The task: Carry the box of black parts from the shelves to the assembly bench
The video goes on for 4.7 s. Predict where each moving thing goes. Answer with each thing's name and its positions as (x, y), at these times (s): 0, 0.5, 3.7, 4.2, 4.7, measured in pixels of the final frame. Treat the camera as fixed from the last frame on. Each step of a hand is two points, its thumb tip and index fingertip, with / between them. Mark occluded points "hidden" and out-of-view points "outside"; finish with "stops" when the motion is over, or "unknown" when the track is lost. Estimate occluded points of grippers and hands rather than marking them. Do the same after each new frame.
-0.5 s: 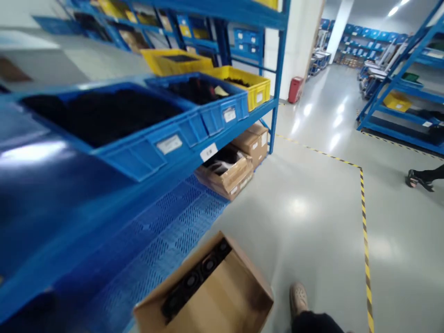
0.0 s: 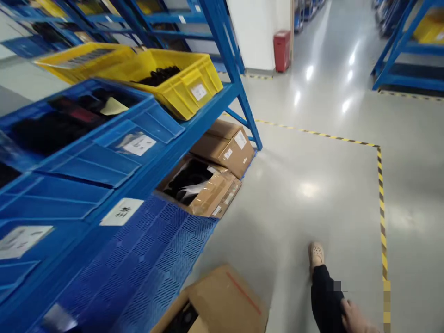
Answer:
open cardboard box of black parts: (212, 310) (212, 310) (212, 310) (242, 324) (253, 328)
flat cardboard divider sheet: (198, 327) (198, 327) (198, 327) outside outside
right hand: (346, 322)/(338, 314) (322, 247)/(322, 241) outside outside outside

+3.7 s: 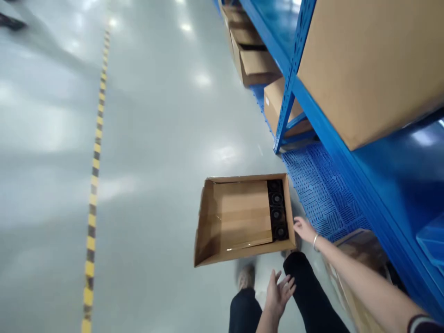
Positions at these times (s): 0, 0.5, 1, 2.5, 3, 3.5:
open cardboard box of black parts: (244, 219) (235, 214) (215, 223) (210, 218) stops
flat cardboard divider sheet: (244, 215) (238, 207) (215, 212) (213, 219) stops
left hand: (273, 273)/(280, 275) (270, 238)/(275, 234) (225, 268)/(232, 263) (207, 264)/(205, 264) stops
right hand: (294, 228)/(292, 221) (274, 178)/(273, 173) (266, 210)/(269, 198) (252, 220)/(255, 217) stops

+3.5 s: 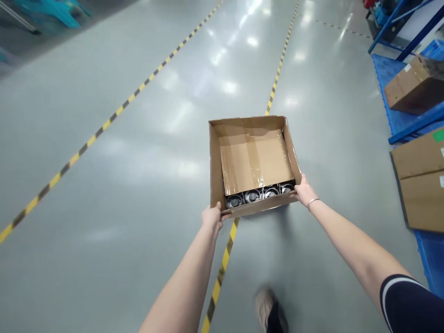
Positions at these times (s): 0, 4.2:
left hand: (222, 200)/(220, 199) (260, 184)/(259, 187)
right hand: (292, 195)/(298, 192) (345, 185)/(340, 189)

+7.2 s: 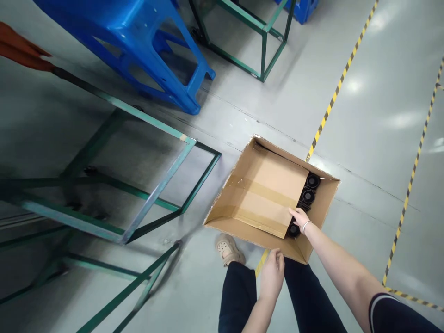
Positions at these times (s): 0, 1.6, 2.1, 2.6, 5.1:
open cardboard box of black parts: (273, 200) (277, 204) (274, 203) (288, 209) (259, 205)
flat cardboard divider sheet: (268, 191) (176, 156) (185, 152) (217, 161) hidden
left hand: (283, 256)/(283, 252) (227, 197)/(221, 174) (227, 174)/(223, 168) (250, 185)/(246, 177) unknown
right hand: (289, 209)/(290, 209) (308, 237)/(309, 240) (319, 224)/(321, 229) (329, 228)/(330, 233) (316, 187)/(323, 191)

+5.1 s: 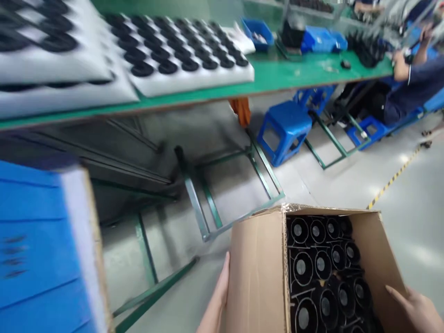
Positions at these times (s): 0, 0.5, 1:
open cardboard box of black parts: (323, 273) (256, 196) (241, 186)
right hand: (388, 288)/(390, 295) (316, 163)/(317, 166) (309, 162)/(307, 166)

